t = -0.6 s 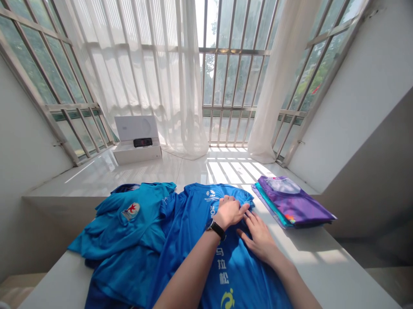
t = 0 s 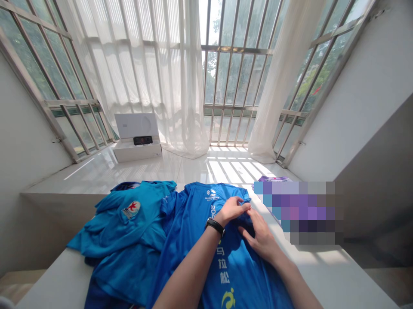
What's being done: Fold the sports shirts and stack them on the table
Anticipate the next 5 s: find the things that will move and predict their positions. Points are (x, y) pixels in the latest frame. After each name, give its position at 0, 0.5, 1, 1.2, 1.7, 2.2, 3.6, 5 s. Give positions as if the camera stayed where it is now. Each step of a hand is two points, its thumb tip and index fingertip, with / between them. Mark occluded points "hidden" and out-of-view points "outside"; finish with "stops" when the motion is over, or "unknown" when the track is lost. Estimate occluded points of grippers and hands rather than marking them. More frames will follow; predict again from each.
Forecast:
right hand: (242, 226)/(242, 210) (248, 226)/(245, 222) (248, 218)/(248, 220) (245, 221)/(246, 222) (243, 232)/(241, 229) (253, 227)/(248, 223) (261, 219)/(257, 217) (256, 223)/(254, 222)

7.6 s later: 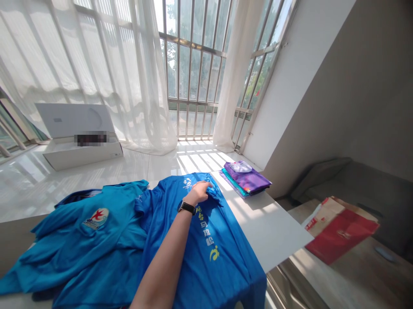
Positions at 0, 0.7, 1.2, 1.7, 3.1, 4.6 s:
left hand: (203, 194)/(212, 188) (200, 189)/(198, 191) (205, 192)/(203, 190) (203, 193)/(207, 189) (195, 201)/(195, 186) (202, 188)/(197, 182)

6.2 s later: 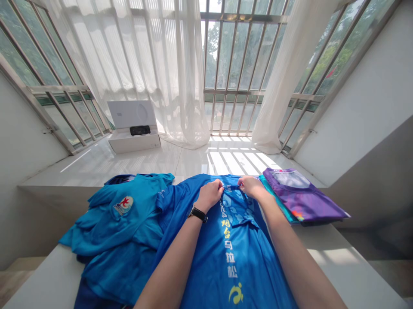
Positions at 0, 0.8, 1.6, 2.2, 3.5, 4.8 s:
royal blue printed sports shirt: (218, 243) (218, 243) (214, 252) (213, 257) (224, 249) (233, 251)
left hand: (222, 188)/(221, 188) (220, 191)/(226, 186) (219, 197)/(214, 191) (212, 211)/(206, 196) unknown
right hand: (241, 187)/(237, 186) (250, 183)/(243, 178) (232, 260)/(227, 236) (237, 255)/(247, 231) (252, 229)/(255, 212) (205, 198)/(212, 188)

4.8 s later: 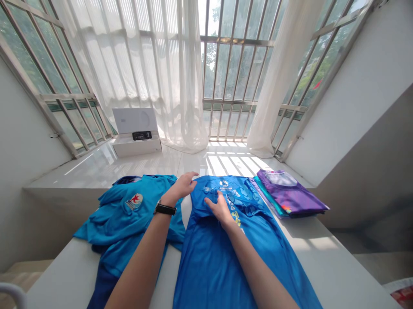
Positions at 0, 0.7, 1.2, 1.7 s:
left hand: (196, 181)/(200, 175) (193, 187)/(194, 182) (189, 183)/(189, 184) (188, 181)/(188, 184)
right hand: (206, 197)/(213, 188) (211, 200)/(207, 197) stops

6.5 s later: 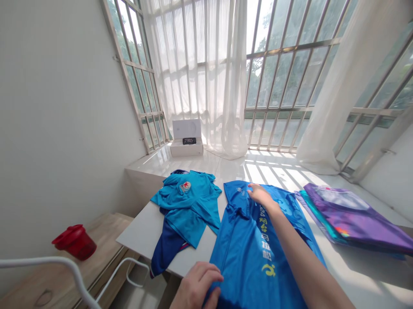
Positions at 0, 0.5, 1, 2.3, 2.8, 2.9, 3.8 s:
left hand: (216, 284)/(222, 278) (224, 278)/(225, 258) (224, 278)/(226, 257) (252, 227)/(249, 221) (263, 204)/(257, 203) (261, 204)/(256, 203) (263, 200)/(269, 202)
right hand: (249, 192)/(247, 189) (246, 186)/(248, 187) (248, 187)/(249, 185) (284, 191)/(277, 190) (286, 198)/(281, 196) (285, 197)/(283, 199) (304, 212)/(303, 214)

